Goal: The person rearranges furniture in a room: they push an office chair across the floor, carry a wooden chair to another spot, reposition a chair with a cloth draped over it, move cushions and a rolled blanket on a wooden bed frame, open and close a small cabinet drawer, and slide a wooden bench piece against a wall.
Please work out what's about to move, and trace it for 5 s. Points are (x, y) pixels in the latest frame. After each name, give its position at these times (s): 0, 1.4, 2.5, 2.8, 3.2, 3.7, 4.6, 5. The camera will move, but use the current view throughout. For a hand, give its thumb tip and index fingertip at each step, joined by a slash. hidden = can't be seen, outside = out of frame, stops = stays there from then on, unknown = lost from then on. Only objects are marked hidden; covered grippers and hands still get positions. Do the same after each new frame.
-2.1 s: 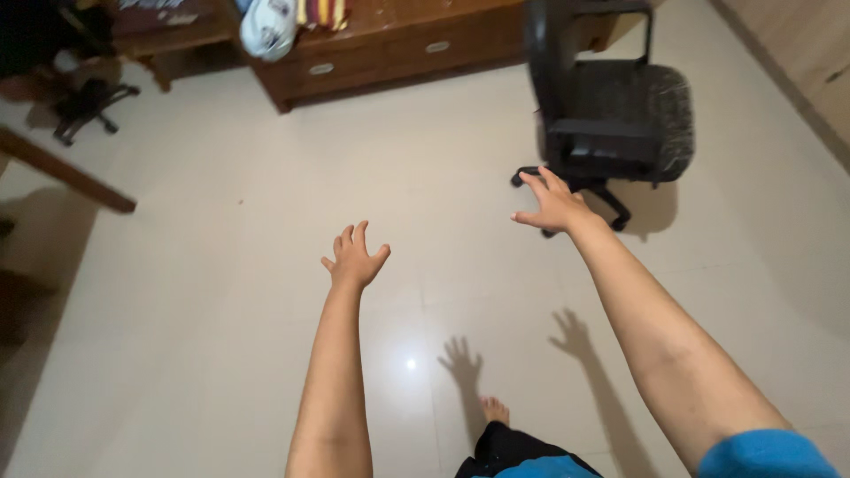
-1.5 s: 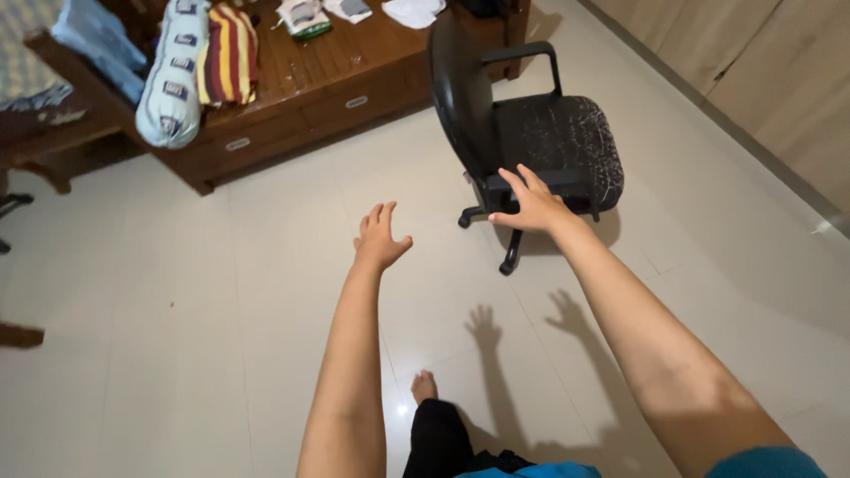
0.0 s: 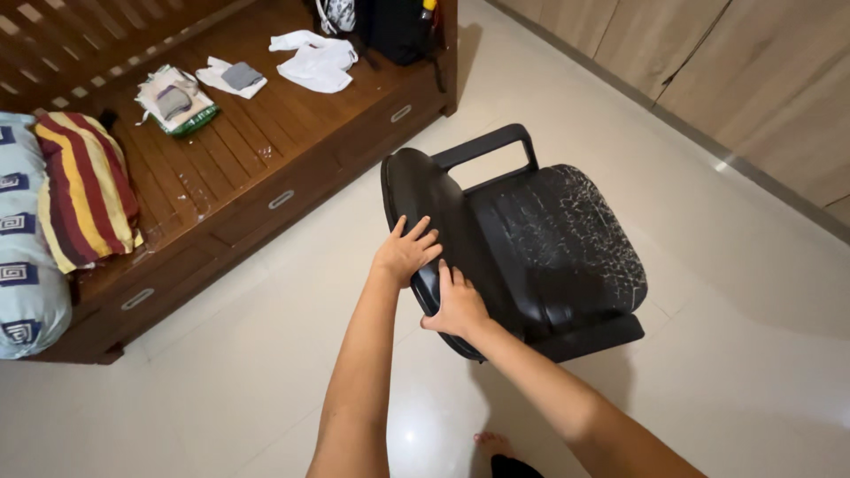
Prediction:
worn black leather office chair: (511, 252) (358, 349) outside outside outside outside outside outside
left hand: (404, 277)/(439, 247) (327, 466)/(326, 407) outside outside outside outside outside outside
right hand: (425, 322)/(444, 258) (373, 477)/(333, 419) outside outside outside outside outside outside

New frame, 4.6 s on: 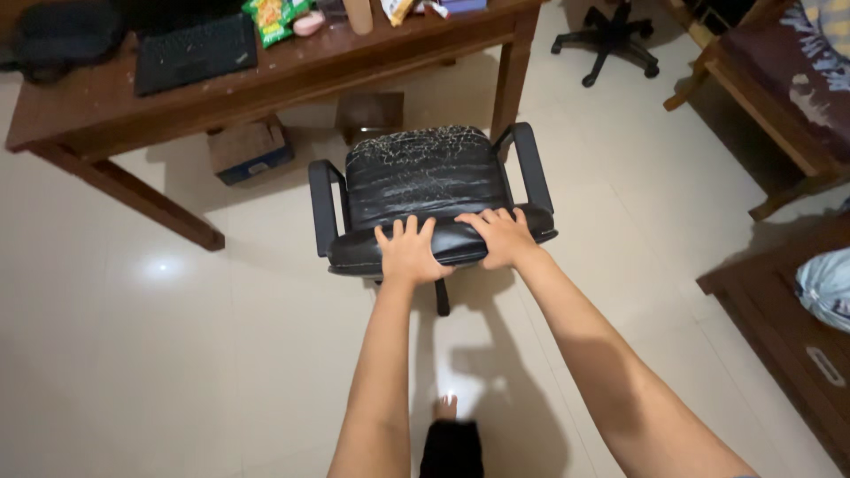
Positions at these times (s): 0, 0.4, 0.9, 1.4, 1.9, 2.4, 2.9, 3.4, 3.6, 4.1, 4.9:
worn black leather office chair: (432, 202) (414, 142) (413, 112) (414, 109) (408, 125) (408, 125) hidden hidden hidden hidden hidden
left hand: (450, 271)/(429, 219) (444, 210)/(427, 165) (457, 168)/(437, 130) (453, 166)/(431, 124) (218, 279)/(169, 264) outside outside outside outside outside outside
right hand: (488, 265)/(460, 221) (479, 202)/(453, 164) (487, 162)/(463, 129) (486, 167)/(459, 124) (299, 178)/(269, 141) (84, 341)/(25, 324) outside outside outside outside outside

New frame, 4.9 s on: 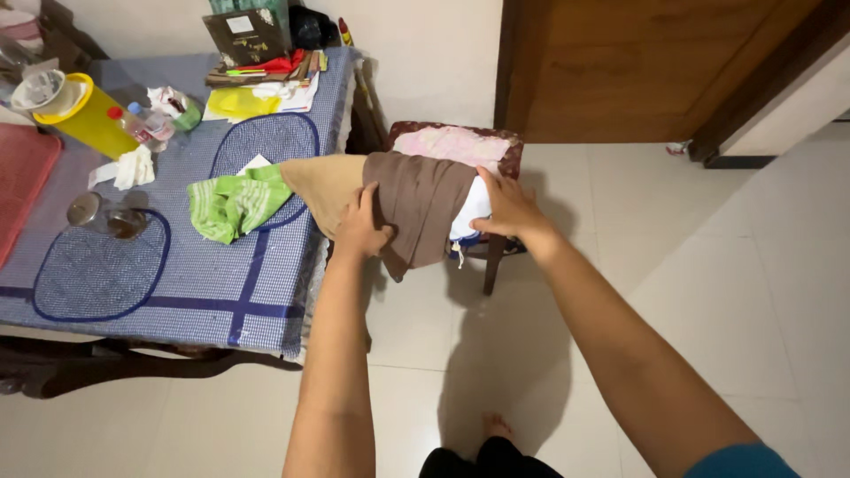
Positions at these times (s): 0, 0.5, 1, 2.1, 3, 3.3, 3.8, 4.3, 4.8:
wooden chair draped with clothes: (425, 199) (426, 197) (419, 211) (420, 272) (395, 264) (385, 253) (385, 222) (390, 215) (372, 193)
left hand: (389, 233)/(373, 185) (357, 213)/(355, 161) (340, 245)/(342, 194) (410, 354)/(380, 294) (400, 332)/(357, 287) (389, 306)/(341, 271) (396, 250)/(351, 224) (395, 235)/(369, 202) (397, 220)/(364, 186)
right hand: (475, 229)/(483, 169) (488, 212)/(481, 176) (484, 226)/(477, 200) (517, 227)/(477, 214) (451, 201)/(428, 182) (419, 176)/(400, 156) (423, 126)/(404, 114) (403, 134)/(423, 106) (364, 143)/(398, 91)

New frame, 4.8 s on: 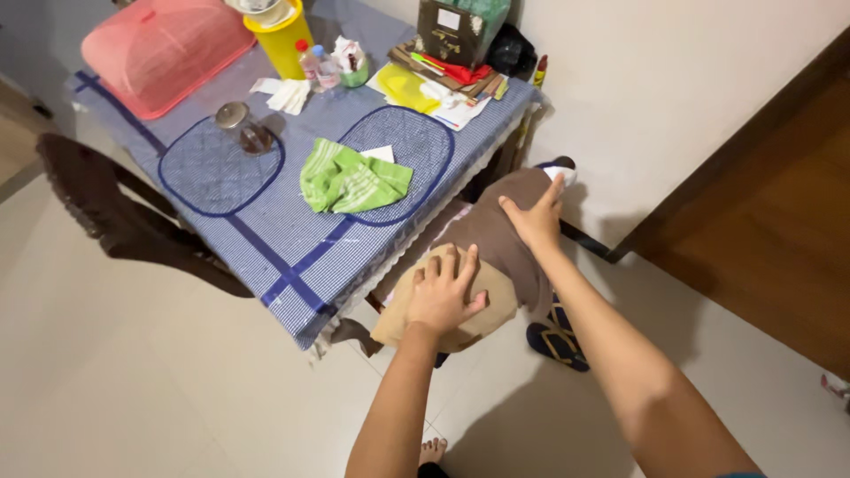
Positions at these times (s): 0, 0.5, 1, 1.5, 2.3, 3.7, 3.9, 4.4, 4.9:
wooden chair draped with clothes: (475, 252) (473, 232) (482, 236) (487, 256) hidden hidden hidden hidden hidden
left hand: (482, 296)/(472, 246) (479, 269)/(467, 223) (486, 270)/(485, 227) (627, 388)/(665, 331) outside unknown
right hand: (500, 197)/(568, 168) (482, 191)/(517, 158) (531, 258)/(574, 222) (728, 468)/(847, 477) unknown

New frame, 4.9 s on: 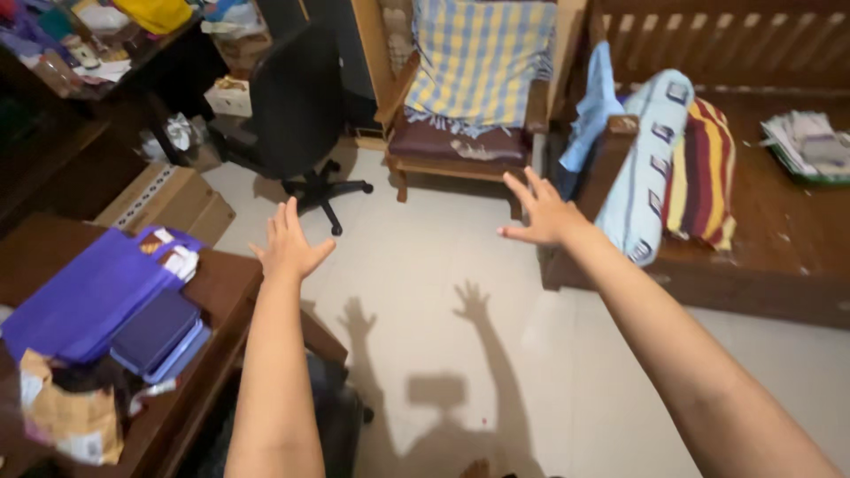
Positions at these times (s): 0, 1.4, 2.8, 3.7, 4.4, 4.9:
black fabric office chair: (290, 119) (290, 119) (303, 107) (310, 117) (292, 143) (256, 175)
left hand: (332, 245)/(291, 198) (312, 87)/(278, 60) (332, 67)/(310, 64) (324, 149)/(314, 135) (332, 171)/(323, 161) (313, 207)/(300, 195)
right hand: (501, 235)/(507, 175) (359, 53)/(350, 21) (328, 48)/(310, 26) (333, 65)/(326, 51) (323, 81)/(315, 68) (291, 110)/(281, 100)

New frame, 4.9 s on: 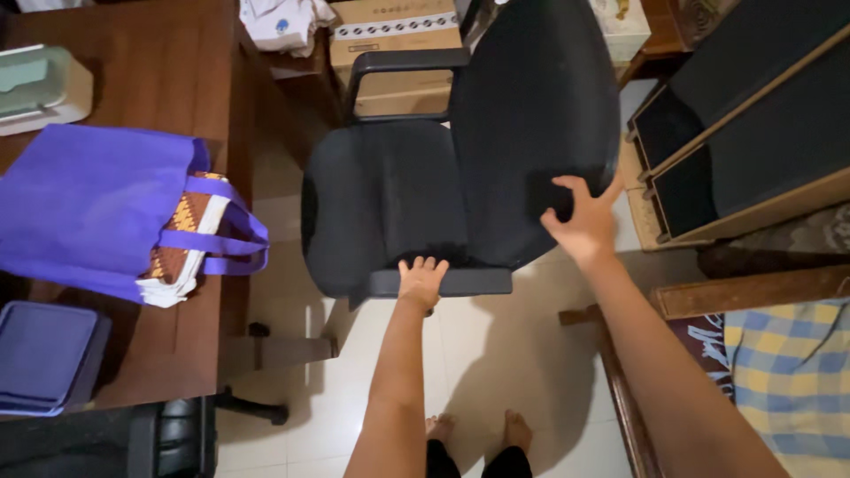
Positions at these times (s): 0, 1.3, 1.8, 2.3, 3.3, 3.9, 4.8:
black fabric office chair: (458, 173) (378, 168) (353, 171) hidden hidden hidden hidden
left hand: (434, 295)/(445, 264) (344, 302)/(351, 269) (330, 297)/(327, 270) (589, 422)/(624, 392) outside unknown
right hand: (552, 212)/(562, 184) (427, 219)/(427, 198) (536, 335)/(533, 294) outside outside unknown

